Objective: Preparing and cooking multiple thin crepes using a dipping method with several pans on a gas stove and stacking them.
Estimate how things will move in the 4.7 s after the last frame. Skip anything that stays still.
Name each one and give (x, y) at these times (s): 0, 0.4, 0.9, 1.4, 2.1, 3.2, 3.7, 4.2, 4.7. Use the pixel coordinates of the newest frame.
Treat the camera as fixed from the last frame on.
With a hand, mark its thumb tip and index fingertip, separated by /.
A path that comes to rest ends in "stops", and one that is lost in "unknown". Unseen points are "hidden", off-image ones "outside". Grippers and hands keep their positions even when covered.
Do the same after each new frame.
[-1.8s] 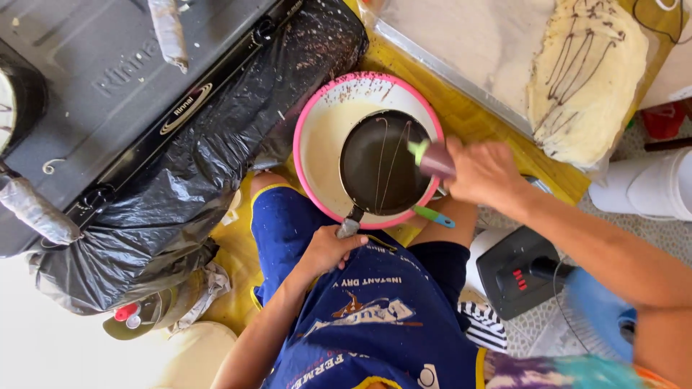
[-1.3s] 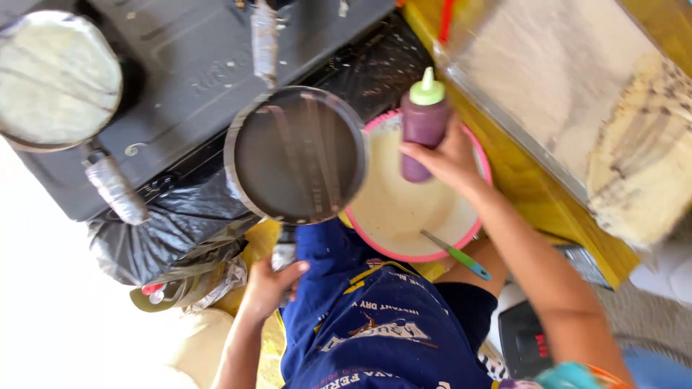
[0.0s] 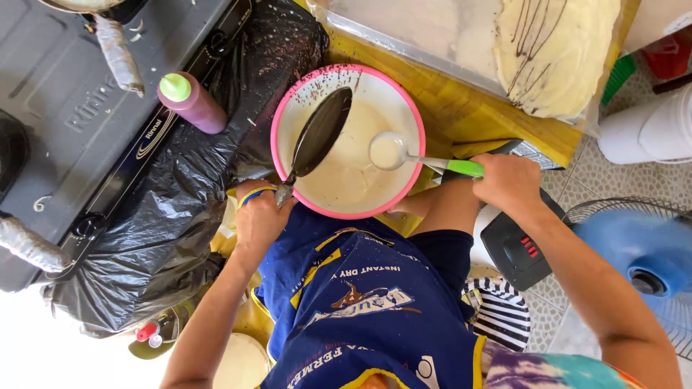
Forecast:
small black frying pan with wrapped handle: (321, 132) (328, 125) (316, 116) (359, 102) (374, 120) (340, 120) (325, 131) (310, 134) outside
small black frying pan with wrapped handle: (3, 157) (3, 157) (3, 157) (3, 157) (3, 157) (3, 157) (3, 157) (3, 157) outside
metal ladle with green handle: (424, 160) (388, 142) (382, 101) (388, 132) (429, 106) (402, 174) (394, 192) (400, 192) (405, 193)
left hand: (296, 203)/(271, 209) (314, 185)/(306, 204) (315, 193)/(319, 208) (343, 166)/(343, 188) (350, 206)/(344, 215) (296, 193)/(270, 202) (288, 199)/(276, 205) (271, 195)/(273, 203) (112, 202)/(130, 217)
right hand: (482, 183)/(477, 174) (449, 179)/(440, 156) (450, 150)/(440, 124) (456, 172)/(443, 151) (479, 165)/(480, 135) (435, 194)/(429, 182) (394, 200)/(407, 201) (99, 234)/(110, 227) (53, 126)/(13, 136)

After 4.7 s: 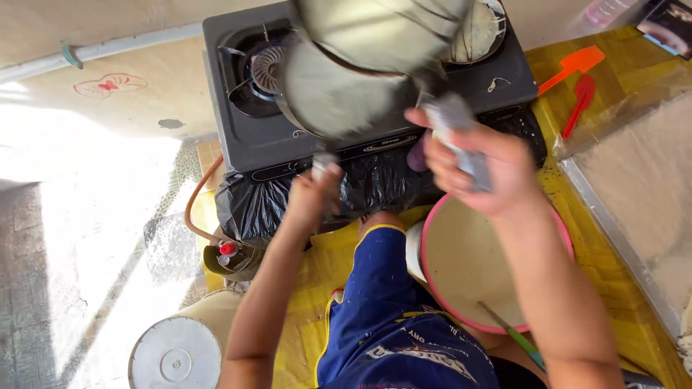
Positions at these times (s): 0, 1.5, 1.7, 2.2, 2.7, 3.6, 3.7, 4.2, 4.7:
small black frying pan with wrapped handle: (341, 89) hidden hidden (275, 76) stops
small black frying pan with wrapped handle: (381, 19) outside (690, 192) (311, 167) (443, 221) (511, 242) (478, 216) (298, 170) (475, 236)
chocolate squeeze bottle with green cap: (418, 156) (418, 156) (418, 156) (418, 156) (514, 269) (604, 309) (579, 261) (422, 153) (424, 153)
right hand: (451, 139)/(412, 122) outside (607, 292)/(586, 288) (425, 178)/(475, 152) (486, 265)/(507, 234) (573, 287)/(612, 269) (552, 248)/(596, 229) (414, 173)/(452, 146) (524, 332)/(525, 337)

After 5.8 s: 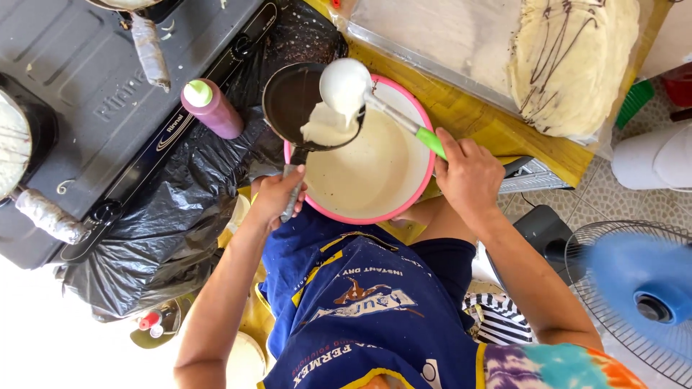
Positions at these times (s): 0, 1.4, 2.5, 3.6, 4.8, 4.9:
small black frying pan with wrapped handle: (313, 106) (378, 125) (368, 159) (314, 62) outside outside
small black frying pan with wrapped handle: (130, 2) (130, 2) (130, 2) outside (579, 51) (564, 55)
metal ladle with green handle: (391, 112) (438, 116) (405, 200) hidden (414, 197) (414, 197)
left hand: (304, 169)/(305, 189) (358, 202)/(349, 214) (320, 212)/(308, 219) (283, 150)/(282, 175) (182, 153)/(173, 157) (240, 156)/(228, 161)
right hand: (444, 156)/(439, 134) (469, 171)/(478, 145) (404, 210)/(408, 203) outside (552, 147)/(594, 121) (546, 147)/(583, 120)

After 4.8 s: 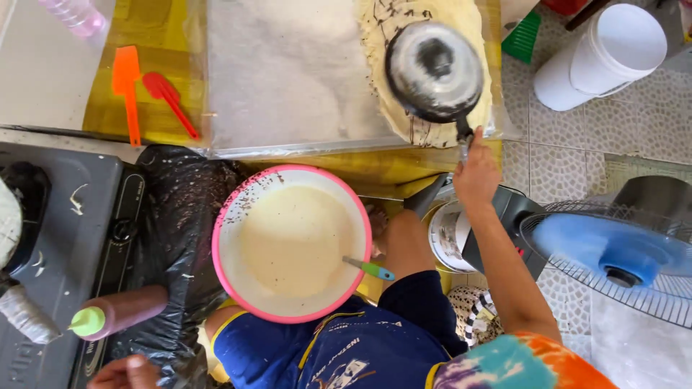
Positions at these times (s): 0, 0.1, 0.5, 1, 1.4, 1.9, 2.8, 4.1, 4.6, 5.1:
small black frying pan with wrapped handle: (435, 71) (426, 75) (403, 47) (43, 376) outside (275, 273) outside (251, 263) (217, 267) (230, 239)
chocolate squeeze bottle with green cap: (121, 311) (121, 311) (121, 311) (118, 303) (116, 296) (292, 248) (161, 276) (126, 298) stops
metal ladle with green handle: (362, 266) (362, 266) (362, 266) (362, 266) (362, 266) (362, 266) hidden (345, 248) (289, 237) (286, 246)
left hand: (112, 373)/(105, 382) (166, 352)/(158, 361) (260, 314)/(244, 307) outside/(213, 383) outside (304, 347)/(304, 362) outside (257, 329)/(245, 347) (241, 323)/(252, 339) (288, 306)/(299, 314)
right hand: (460, 163)/(481, 130) (457, 160)/(473, 127) (435, 149)/(449, 118) (198, 342)/(220, 337) (97, 326)/(112, 272) (311, 277)/(301, 242) (157, 310)/(153, 260) (392, 257)/(382, 241) (358, 253)/(334, 243) (364, 264)/(336, 256)

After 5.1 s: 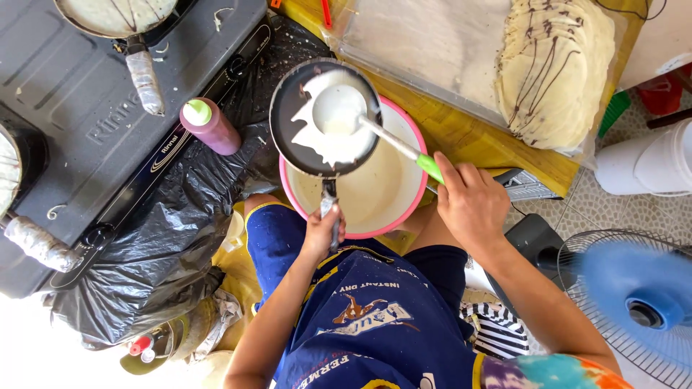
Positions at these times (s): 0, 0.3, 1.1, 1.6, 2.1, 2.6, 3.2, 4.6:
small black frying pan with wrapped handle: (325, 118) (367, 121) (387, 147) (339, 158) (326, 147) (334, 141) (335, 143) (340, 133)
metal ladle with green handle: (387, 136) (388, 152) (423, 138) (398, 182) (353, 152) (362, 207) (354, 162) (364, 191)
left hand: (337, 205)/(341, 218) (350, 185)/(350, 206) (353, 217)/(346, 233) (299, 221)/(290, 227) (294, 224)/(280, 230) (305, 218)/(284, 227) (306, 218)/(286, 230) (307, 217)/(286, 223)
right hand: (450, 180)/(437, 157) (440, 194)/(432, 171) (455, 191)/(460, 165) (424, 196)/(431, 191) (370, 170)/(371, 159) (399, 230)/(386, 216) (378, 192)/(371, 173) (383, 222)/(381, 204)

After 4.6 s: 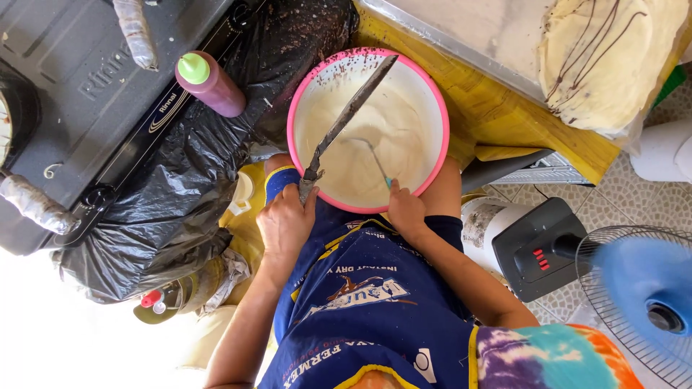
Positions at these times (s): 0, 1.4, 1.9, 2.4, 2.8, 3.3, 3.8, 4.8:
small black frying pan with wrapped handle: (4, 121) (4, 121) (4, 121) (4, 121) (4, 121) (4, 121) (4, 121) outside
small black frying pan with wrapped handle: (358, 102) (355, 98) (354, 100) (349, 101) (353, 100) (324, 106) (164, 102) outside
metal ladle with green handle: (379, 165) (388, 188) (386, 134) (398, 124) (405, 168) (415, 172) (446, 179) (446, 179)
left hand: (318, 193)/(295, 198) (320, 193)/(297, 199) (320, 194)/(298, 201) (320, 194)/(298, 203) (322, 194)/(299, 202) (313, 202)/(313, 218) (197, 267)/(223, 275) (32, 175)/(63, 178)
right hand: (397, 199)/(396, 179) (424, 209)/(415, 194) (412, 173)/(407, 152) (421, 164)/(417, 143) (433, 199)/(428, 182) (426, 181)/(445, 181) (386, 176)/(400, 158) (329, 126)/(306, 116)

